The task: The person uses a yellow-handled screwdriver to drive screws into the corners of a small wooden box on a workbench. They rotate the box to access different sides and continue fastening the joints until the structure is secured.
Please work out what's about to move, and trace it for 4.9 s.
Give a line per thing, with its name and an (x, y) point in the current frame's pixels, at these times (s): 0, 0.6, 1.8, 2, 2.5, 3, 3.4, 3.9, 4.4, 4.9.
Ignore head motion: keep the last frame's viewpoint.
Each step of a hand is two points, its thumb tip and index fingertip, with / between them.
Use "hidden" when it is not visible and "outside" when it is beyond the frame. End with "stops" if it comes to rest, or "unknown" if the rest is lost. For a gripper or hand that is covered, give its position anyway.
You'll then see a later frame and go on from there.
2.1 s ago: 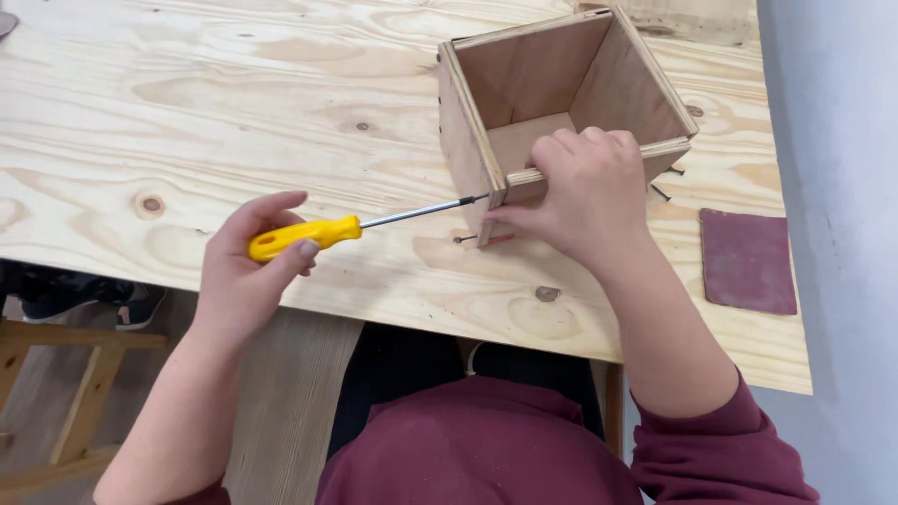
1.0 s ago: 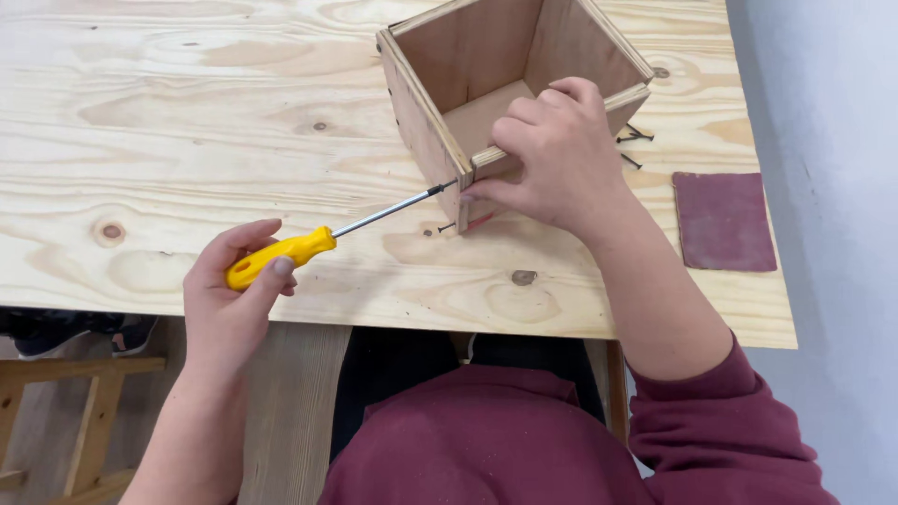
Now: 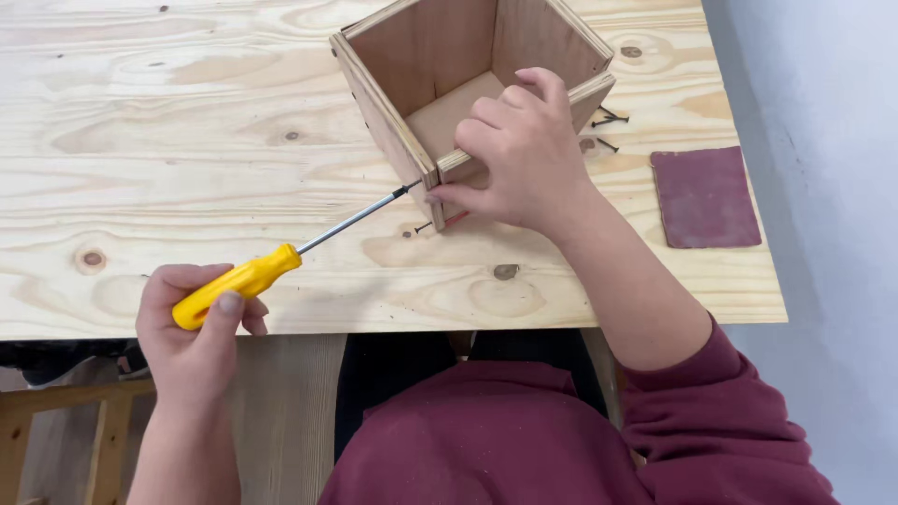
yellow-handled screwdriver: (282, 260) (285, 257) (288, 247) (289, 250) (291, 248) (299, 248) (299, 249) (309, 259) (309, 261) (307, 267)
open plywood box: (463, 95) (460, 94) (459, 88) (458, 90) (424, 95) (431, 99) (434, 95) (449, 99) stops
left hand: (232, 290)/(221, 279) (236, 289)/(225, 275) (250, 295)/(229, 265) (252, 296)/(232, 266) (261, 289)/(240, 261) (267, 287)/(253, 258) (263, 283)/(252, 260) (259, 283)/(259, 289) (258, 283)/(259, 295) (250, 306)/(227, 253)
right hand: (429, 191)/(479, 154) (427, 191)/(479, 153) (448, 179)/(417, 118) (452, 177)/(405, 141) (450, 174)/(402, 141) (470, 173)/(423, 137) (470, 177)/(421, 140) (463, 176)/(417, 144) stops

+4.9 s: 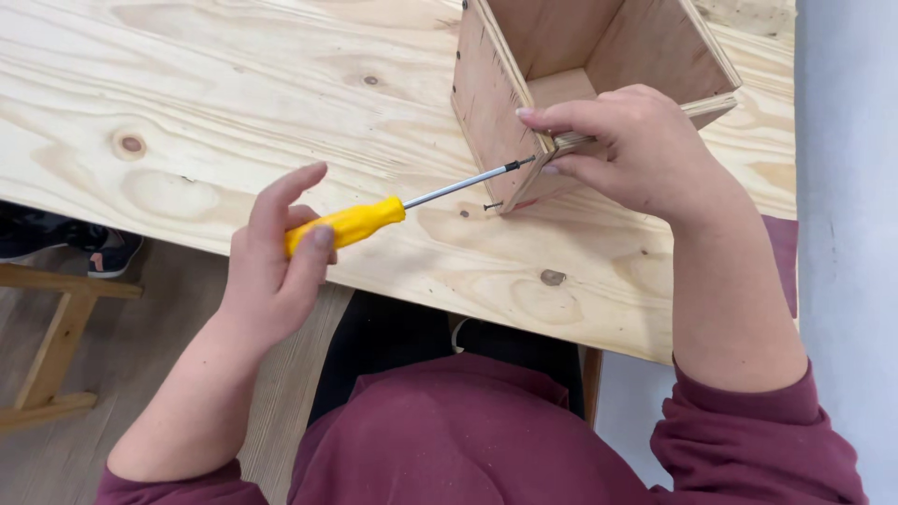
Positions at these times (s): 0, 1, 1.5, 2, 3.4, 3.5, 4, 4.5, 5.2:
yellow-handled screwdriver: (389, 210) (365, 181) (365, 184) (365, 186) (363, 177) (363, 170) (370, 201) (367, 190) (371, 200)
open plywood box: (578, 87) (593, 98) (586, 95) stops
left hand: (323, 233)/(315, 172) (316, 206)/(304, 155) (307, 178)/(314, 188) (313, 192)/(311, 193) (303, 160)/(304, 167) (304, 167)/(291, 152) (338, 218)/(301, 207) (290, 190)/(319, 180) (341, 202)/(340, 208)
right hand: (555, 164)/(530, 123) (546, 171)/(522, 122) (546, 169)/(522, 120) (544, 170)/(522, 120) (546, 165)/(523, 119) (546, 165)/(523, 118) (547, 166)/(526, 122) (547, 167)/(525, 121) (536, 175)/(526, 125)

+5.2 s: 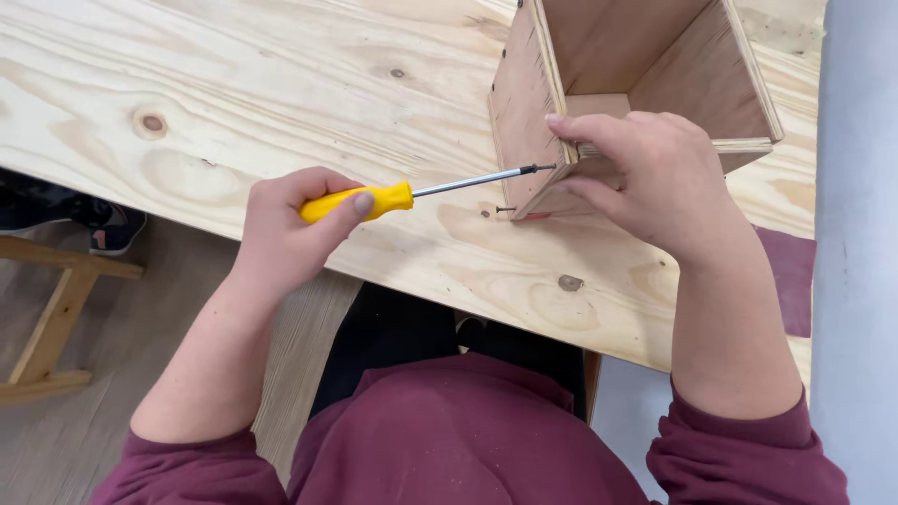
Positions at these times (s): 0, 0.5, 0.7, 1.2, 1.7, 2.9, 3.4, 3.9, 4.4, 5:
yellow-handled screwdriver: (398, 196) (399, 194) (396, 194) (399, 195) (398, 182) (414, 227) (413, 228) (410, 229) stops
open plywood box: (617, 102) (626, 105) (628, 105) (625, 107) (626, 108) (623, 114) (623, 116) (627, 119) stops
left hand: (368, 197)/(365, 203) (366, 194)/(368, 200) (366, 196)/(367, 197) (339, 199)/(308, 136) (336, 200)/(337, 152) (377, 238)/(378, 201) (378, 242)/(373, 206) (380, 251)/(358, 206) (351, 254)/(333, 199) (359, 244)/(377, 199)
right hand: (566, 181)/(560, 129) (562, 172)/(566, 136) (564, 172)/(563, 139) (564, 174)/(564, 138) (563, 175)/(565, 140) (575, 196)/(599, 167) (570, 193)/(602, 176) stops

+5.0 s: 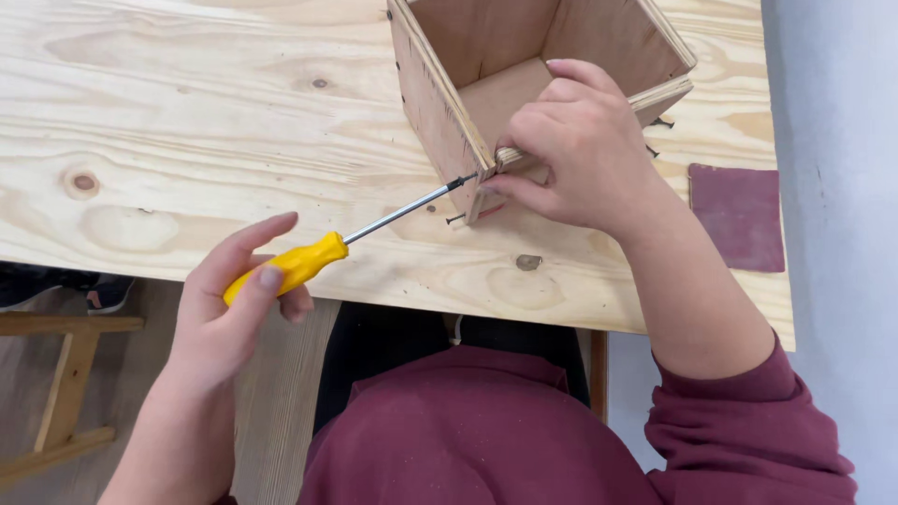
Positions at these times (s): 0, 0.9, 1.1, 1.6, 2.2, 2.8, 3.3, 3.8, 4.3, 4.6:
yellow-handled screwdriver: (331, 248) (336, 250) (333, 245) (328, 237) (328, 239) (333, 239) (340, 238) (325, 223) (322, 226) (323, 217)
left hand: (276, 268)/(292, 219) (330, 273)/(305, 240) (324, 274)/(308, 237) (303, 269)/(290, 239) (300, 254)/(293, 213) (322, 243)/(327, 251) (342, 247)/(317, 262) (340, 252)/(318, 212) (333, 264)/(295, 199) (324, 237)/(315, 212)

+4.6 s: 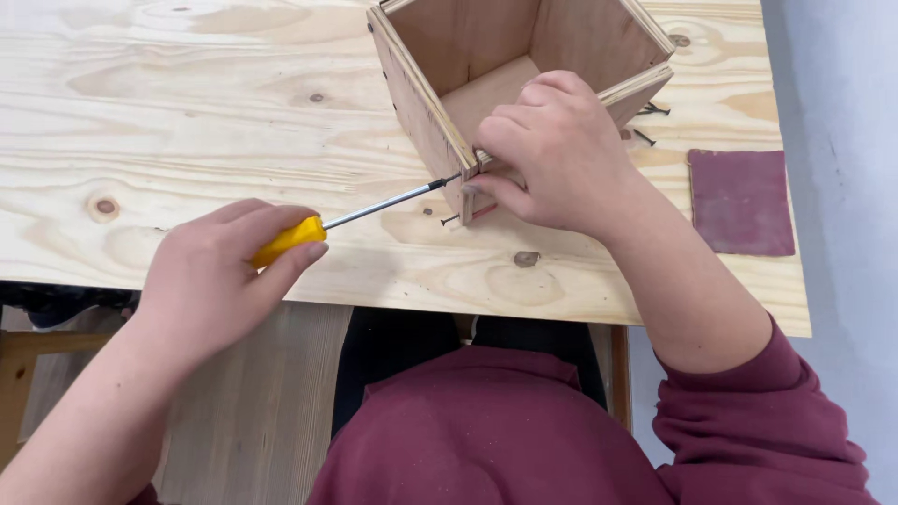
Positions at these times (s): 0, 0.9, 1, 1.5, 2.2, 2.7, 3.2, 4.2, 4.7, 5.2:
yellow-handled screwdriver: (314, 229) (317, 241) (321, 242) (334, 243) (327, 242) (317, 232) (325, 238) (344, 258) (335, 250) (333, 243)
left hand: (316, 248)/(308, 224) (336, 261)/(314, 242) (335, 254)/(322, 272) (343, 249)/(349, 281) (345, 255)/(295, 261) (327, 251)/(307, 228) (328, 248)/(301, 264) (344, 237)/(340, 294) (346, 262)/(311, 270) (334, 259)/(330, 265)

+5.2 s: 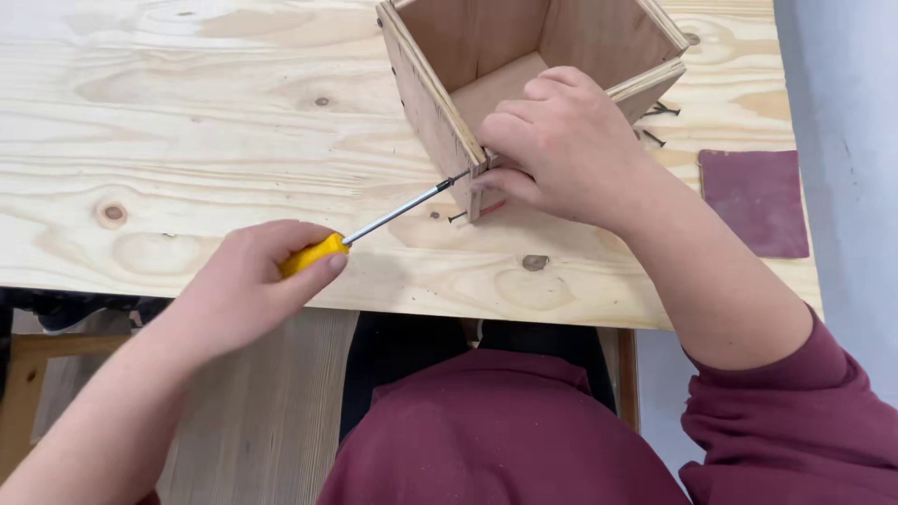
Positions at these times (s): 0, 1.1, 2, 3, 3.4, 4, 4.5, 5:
yellow-handled screwdriver: (337, 245) (417, 298) (644, 292) (624, 305) stops
open plywood box: (519, 81) (537, 75) (557, 75) (516, 109) (509, 107) (494, 110) (496, 106) (505, 106)
left hand: (338, 262)/(334, 267) (419, 322)/(411, 273) (548, 170)/(508, 122) (513, 249)/(527, 148) (557, 219)/(599, 180) (563, 207)/(592, 179) (554, 219)/(598, 174) (582, 226)/(608, 164)
right hand: (477, 178)/(515, 152) (491, 312)/(474, 260) (660, 307)/(620, 292) (629, 320)/(603, 303) stops

